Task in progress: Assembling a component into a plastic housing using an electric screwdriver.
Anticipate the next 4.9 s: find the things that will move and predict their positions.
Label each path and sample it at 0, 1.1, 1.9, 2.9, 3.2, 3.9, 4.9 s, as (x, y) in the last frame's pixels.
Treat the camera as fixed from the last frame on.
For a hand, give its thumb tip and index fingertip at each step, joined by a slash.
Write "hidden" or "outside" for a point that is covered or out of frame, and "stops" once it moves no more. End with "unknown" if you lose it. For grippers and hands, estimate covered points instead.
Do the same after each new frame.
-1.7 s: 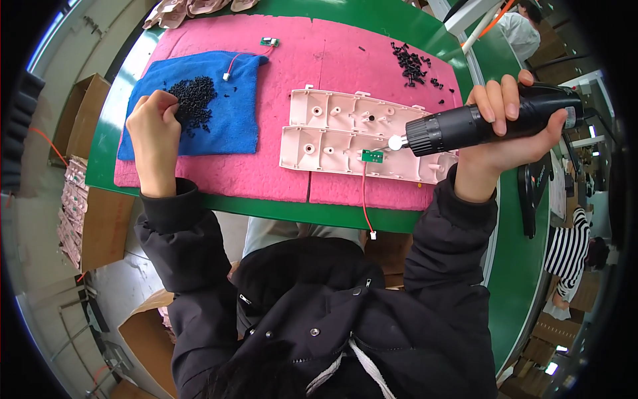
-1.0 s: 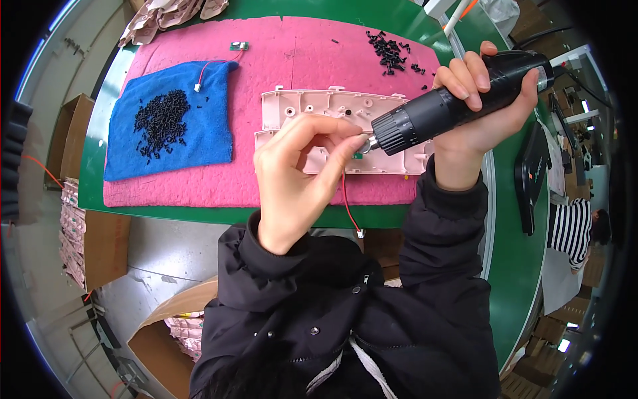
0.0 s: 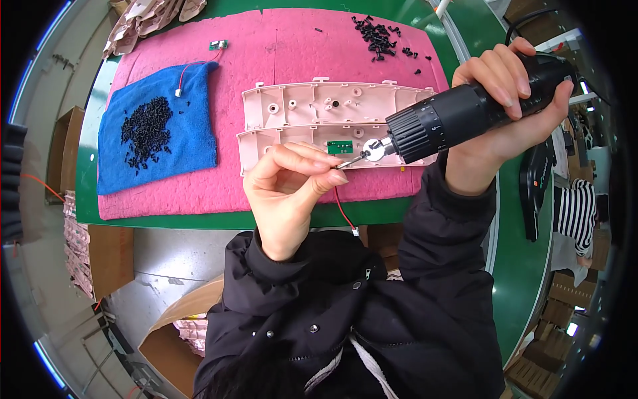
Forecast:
black electric screwdriver: (474, 108) (357, 170) (226, 203) (398, 165) (421, 169) (467, 178) (545, 216)
left hand: (335, 177)/(316, 174) (281, 181)/(269, 154) (249, 197)/(243, 180) (301, 223)/(304, 192) (320, 223)/(319, 208) (307, 222)/(308, 216) (209, 43)/(201, 30)
right hand: (571, 96)/(527, 52) (446, 304)/(372, 140) (246, 329)/(193, 214) (555, 188)/(490, 98) unknown

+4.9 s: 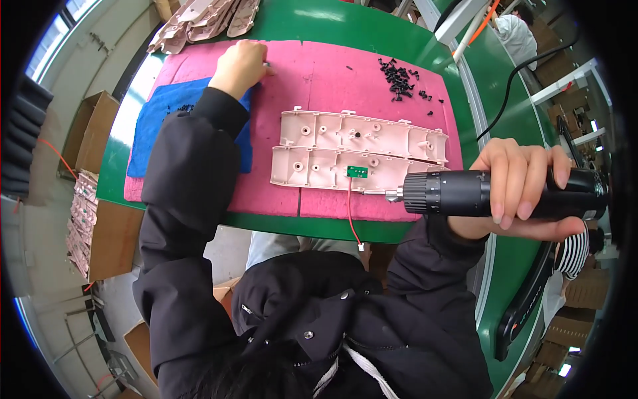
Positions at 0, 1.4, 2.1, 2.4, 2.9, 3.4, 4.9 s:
black electric screwdriver: (498, 194) (491, 111) (454, 99) (446, 98) (416, 87) (437, 108) (475, 116)
green circuit board with red wire: (265, 65) (367, 129) (364, 126) (362, 127) (355, 127) (336, 126) hidden
left hand: (264, 63)/(259, 50) (361, 129)/(370, 121) (347, 125)/(359, 123) (343, 125)/(355, 123) (338, 126)/(347, 124) (357, 131)/(362, 117) (363, 103)/(371, 114)
right hand: (573, 243)/(566, 176) (556, 128)/(516, 80) (510, 100)/(463, 63) (501, 99)/(452, 62) (449, 90)/(400, 66) (521, 118)/(469, 67) (561, 157)/(524, 91)

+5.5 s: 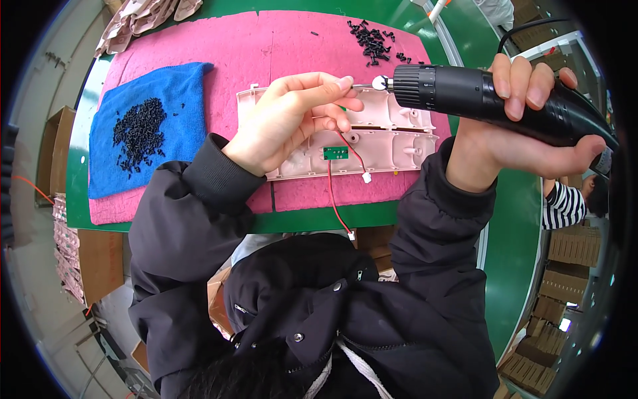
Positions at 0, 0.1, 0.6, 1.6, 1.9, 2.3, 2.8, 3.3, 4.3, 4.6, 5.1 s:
black electric screwdriver: (493, 97) (491, 96) (497, 100) (446, 40) (428, 33) (392, 50) (391, 54) (458, 67) (472, 80) (481, 93) (492, 106)
green circuit board with red wire: hidden hidden hidden (328, 108) (324, 110) (321, 113) (317, 116) (323, 114) stops
small black screw: (353, 86) (351, 87) (351, 92) hidden hidden hidden hidden hidden hidden hidden (331, 92)
left hand: (341, 82)/(354, 90) (338, 82)/(352, 90) (342, 85)/(354, 97) (309, 115)/(309, 103) (305, 116)/(305, 108) (303, 121)/(304, 111) (301, 124)/(301, 109) (330, 100)/(330, 93) (343, 114)/(344, 114) (346, 116)/(349, 121) (323, 83)/(332, 96)
right hand: (600, 184)/(563, 75) (599, 185)/(562, 75) (600, 178)/(564, 78) (511, 28)/outside (515, 25)/outside (386, 16)/(343, 9) (431, 31)/(346, 7) (564, 88)/(495, 7) (585, 100)/(534, 26) (600, 146)/(557, 46) (611, 215)/(588, 87)

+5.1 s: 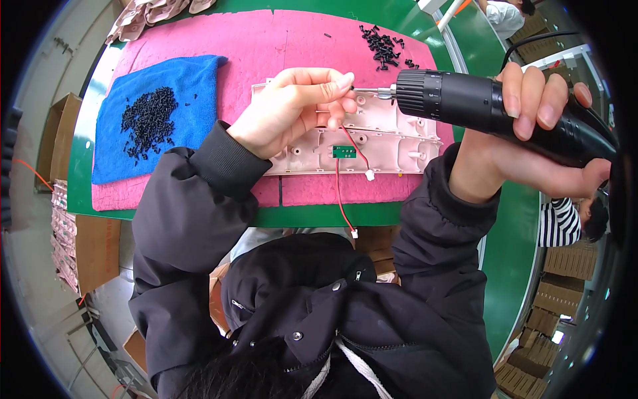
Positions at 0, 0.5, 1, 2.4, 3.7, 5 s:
black electric screwdriver: (498, 108) (483, 105) (482, 103) (407, 47) (541, 134) (550, 194)
green circuit board with red wire: (341, 109) (341, 109) (341, 109) (324, 110) (362, 104) outside
long pink plastic housing: (357, 111) (357, 111) (357, 111) (357, 111) (358, 103) (104, 383)
left hand: (345, 79)/(352, 92) (346, 83)/(348, 101) (339, 78)/(343, 89) (299, 116)/(307, 111) (353, 100)/(347, 72) outside/(98, 383)
right hand: (604, 204)/(581, 93) (598, 202)/(567, 80) (598, 204)/(567, 76) (423, 69)/(325, 22) (596, 166)/(572, 113) (597, 222)/(592, 185)

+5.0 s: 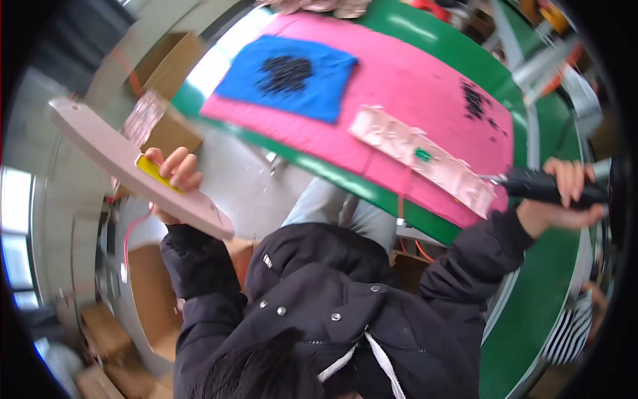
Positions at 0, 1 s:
black electric screwdriver: (553, 187) (541, 181)
left hand: (146, 202)/(148, 148) (297, 167)/(297, 144)
right hand: (597, 217)/(587, 178) (586, 204)/(574, 167)

